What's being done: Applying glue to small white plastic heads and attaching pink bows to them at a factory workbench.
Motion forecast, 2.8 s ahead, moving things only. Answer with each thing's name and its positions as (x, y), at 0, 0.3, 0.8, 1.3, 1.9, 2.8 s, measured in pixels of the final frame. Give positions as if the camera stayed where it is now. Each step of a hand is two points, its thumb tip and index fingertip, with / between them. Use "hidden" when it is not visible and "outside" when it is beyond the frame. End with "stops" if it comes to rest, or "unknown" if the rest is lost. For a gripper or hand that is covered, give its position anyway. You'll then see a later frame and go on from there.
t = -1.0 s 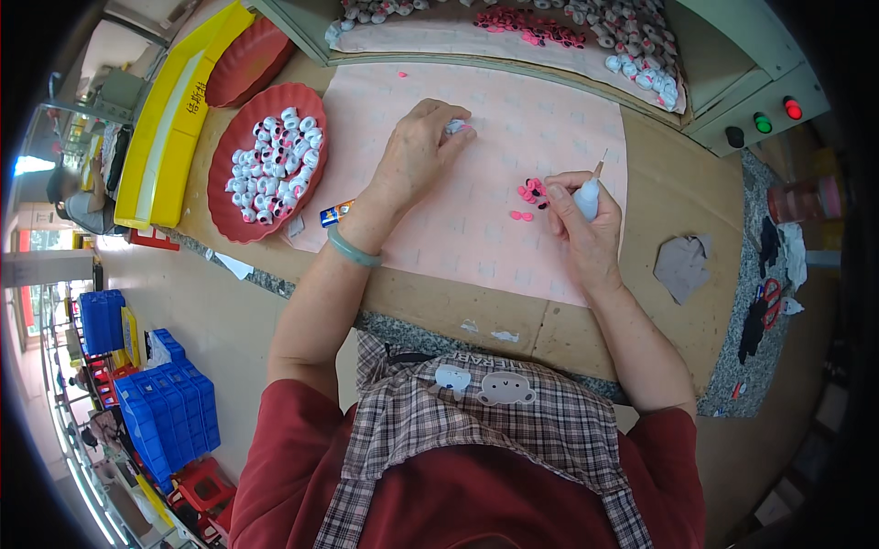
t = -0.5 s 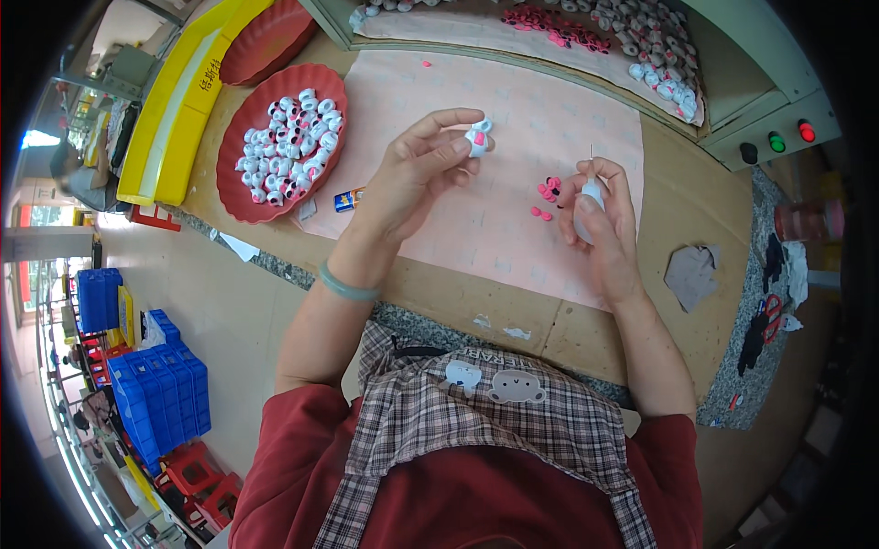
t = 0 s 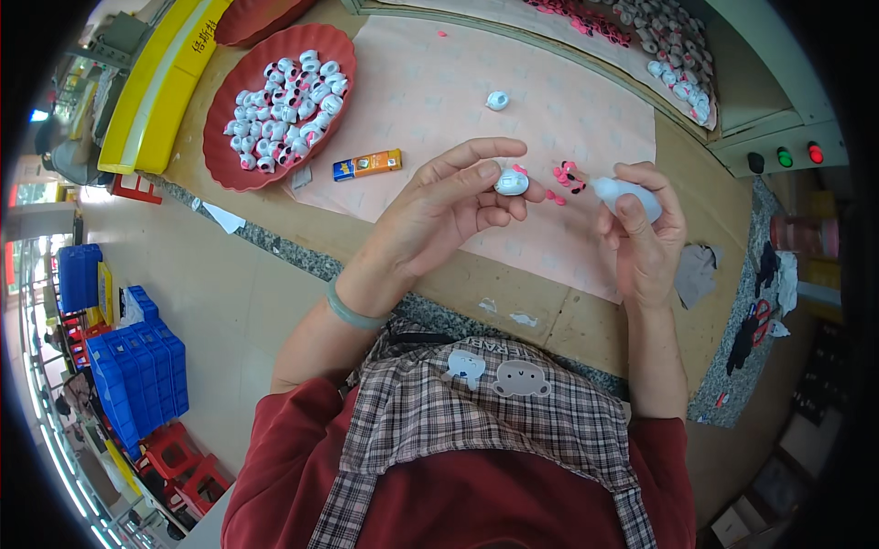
small white plastic head with pink detail: (511, 180) (524, 192) (526, 197) stops
translucent glue bottle with needle tip: (629, 200) (638, 209) (633, 224) (630, 223) (627, 221) (620, 224)
left hand: (492, 169)/(523, 150) (510, 194)/(531, 172) (519, 206)/(531, 176) stops
right hand: (625, 196)/(619, 164) (637, 207)/(650, 164) (626, 230)/(654, 179) unknown

